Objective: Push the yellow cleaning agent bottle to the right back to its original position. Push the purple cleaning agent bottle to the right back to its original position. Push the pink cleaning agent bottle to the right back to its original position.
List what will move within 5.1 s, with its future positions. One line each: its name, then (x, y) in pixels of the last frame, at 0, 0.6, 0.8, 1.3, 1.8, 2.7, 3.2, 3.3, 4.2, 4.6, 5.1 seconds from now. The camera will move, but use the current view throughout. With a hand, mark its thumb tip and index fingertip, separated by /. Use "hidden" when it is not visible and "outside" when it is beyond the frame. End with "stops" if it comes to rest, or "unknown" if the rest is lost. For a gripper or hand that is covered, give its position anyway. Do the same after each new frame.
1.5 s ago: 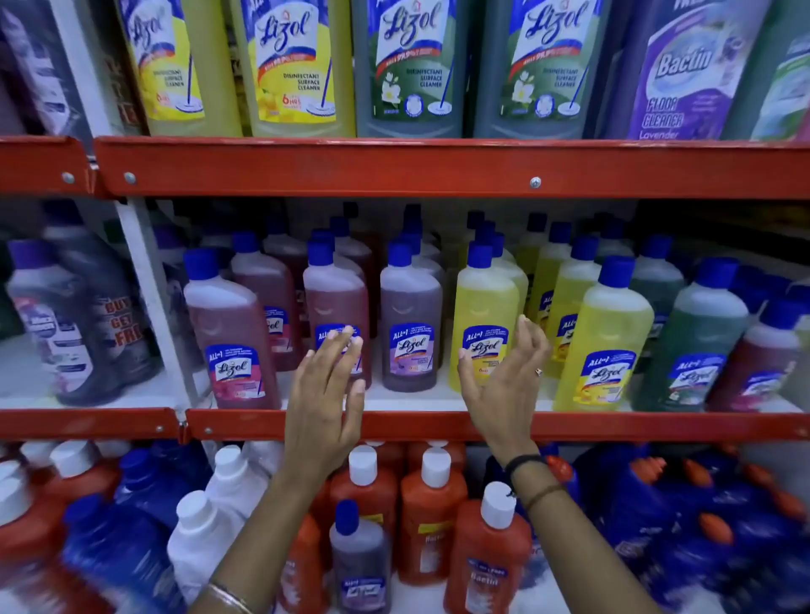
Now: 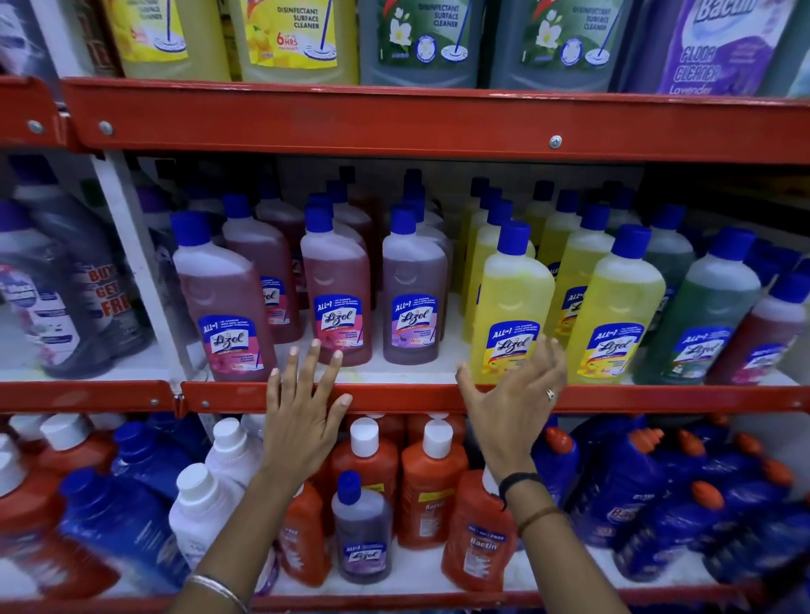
purple Lizol bottle: (413, 294) (414, 287) (417, 290) (422, 307) stops
pink Lizol bottle: (337, 294) (337, 294) (337, 294) (337, 294) (336, 288) (333, 307) (323, 309) stops
left hand: (345, 394)/(335, 352) (346, 398)/(335, 356) (346, 402)/(334, 357) (315, 419)/(302, 372) (275, 427)/(257, 383) (278, 432)/(257, 383) (313, 383)/(288, 331) (314, 386)/(291, 330) (382, 383)/(371, 332) (409, 390)/(388, 331) (419, 381)/(411, 340)
right hand: (465, 360)/(540, 336) (375, 323)/(448, 291) (377, 328)/(452, 298) (383, 349)/(462, 324) (295, 327)/(360, 298) (291, 358)/(369, 325) (351, 340)/(348, 326) (352, 342)/(342, 330) (457, 356)/(463, 329) (463, 352)/(454, 328) (522, 366)/(499, 342)

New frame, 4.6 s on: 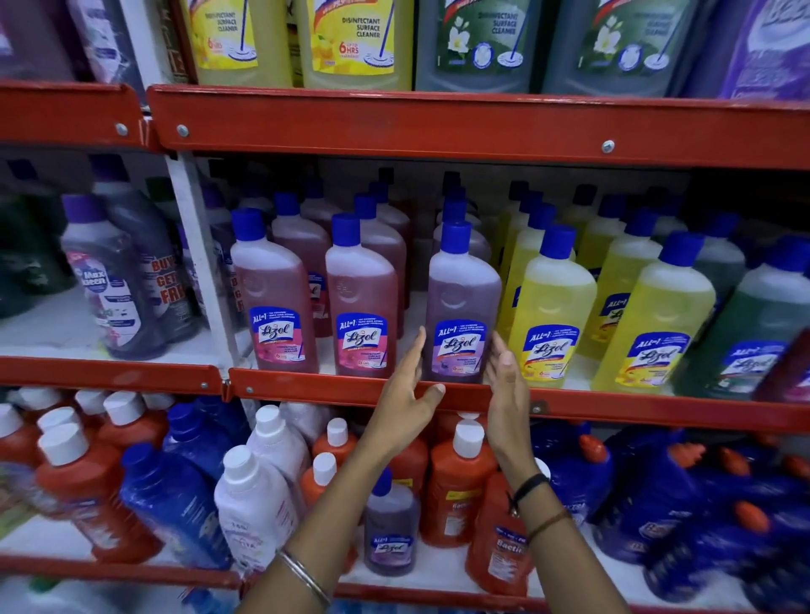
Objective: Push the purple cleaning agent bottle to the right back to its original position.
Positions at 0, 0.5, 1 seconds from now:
left hand: (443, 388)/(425, 329) (455, 380)/(449, 339) (537, 401)/(513, 333)
right hand: (501, 353)/(490, 329) (561, 369)/(537, 345) (616, 358)/(576, 334)

